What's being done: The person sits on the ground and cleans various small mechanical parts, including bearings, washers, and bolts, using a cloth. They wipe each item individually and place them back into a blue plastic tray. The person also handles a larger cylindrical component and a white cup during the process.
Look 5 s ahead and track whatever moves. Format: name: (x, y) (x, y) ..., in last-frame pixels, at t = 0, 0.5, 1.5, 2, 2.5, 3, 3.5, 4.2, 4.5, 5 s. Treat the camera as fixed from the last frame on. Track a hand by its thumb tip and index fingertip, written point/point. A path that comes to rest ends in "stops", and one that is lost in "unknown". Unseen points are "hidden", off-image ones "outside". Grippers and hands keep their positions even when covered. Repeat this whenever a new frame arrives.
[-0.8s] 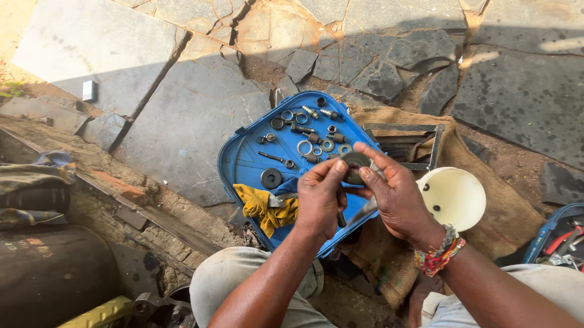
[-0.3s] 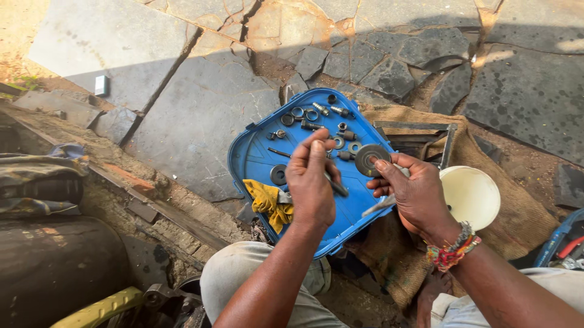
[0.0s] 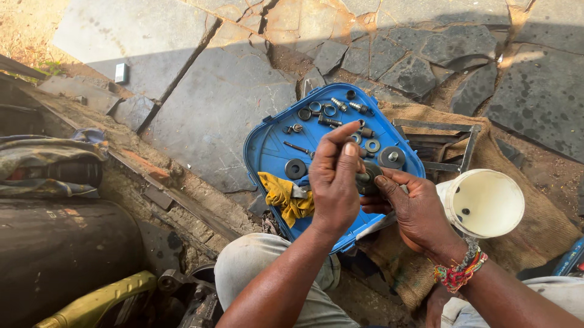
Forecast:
black metal disc with hub: (369, 179) (382, 164) (337, 184) (364, 178) (364, 188) (364, 197) (364, 197) (364, 197) hidden hidden
thick black rubber washer: (296, 169) (296, 169) (296, 169) (296, 169) (319, 166) (349, 164) (391, 160) (360, 183) (351, 184) (364, 199)
large threaded metal bolt: (360, 166) (332, 157) (277, 138) (336, 158) (277, 142) (299, 136) (357, 160) (378, 167) (376, 178) (382, 205)
small grey cloth strip: (374, 227) (388, 211) (360, 191) (390, 208) (401, 194) (415, 178) (430, 159) (392, 202) (451, 183) (393, 171)
left hand: (352, 147)/(356, 127) (337, 151)/(362, 150) (265, 125)/(264, 145) (325, 139)/(330, 137) (248, 126)/(258, 124) (277, 121)/(285, 122) (338, 136)/(349, 142) (342, 149)/(361, 156) (332, 142)/(353, 163) (346, 153)/(371, 178)
right hand: (381, 180)/(367, 172) (396, 169)/(385, 155) (350, 192)/(349, 179) (377, 177)/(371, 170) (357, 192)/(363, 186) (315, 163)/(311, 158) (409, 162)/(406, 146) (367, 197)/(367, 174) (461, 152)/(456, 143) (399, 180)/(394, 165)

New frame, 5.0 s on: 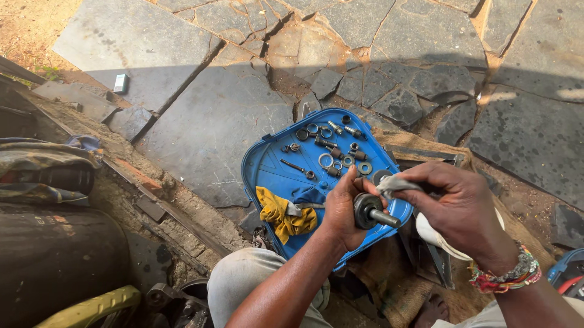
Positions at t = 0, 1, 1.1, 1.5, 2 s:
thick black rubber washer: (366, 210) (353, 194) (350, 190) (356, 194) (380, 207)
large threaded metal bolt: (382, 218) (371, 193) (368, 185) (364, 208) hidden
small grey cloth strip: (394, 185) (372, 240) (371, 230) (371, 189) (393, 239)
left hand: (349, 166)/(372, 191) (328, 162)/(345, 177) (330, 161)/(344, 176) (331, 156)/(352, 179) (366, 168)/(376, 198)
right hand: (400, 193)/(396, 179) (366, 205)/(361, 203) (365, 211)/(359, 211) (371, 219)/(371, 192) (385, 208)/(385, 213)

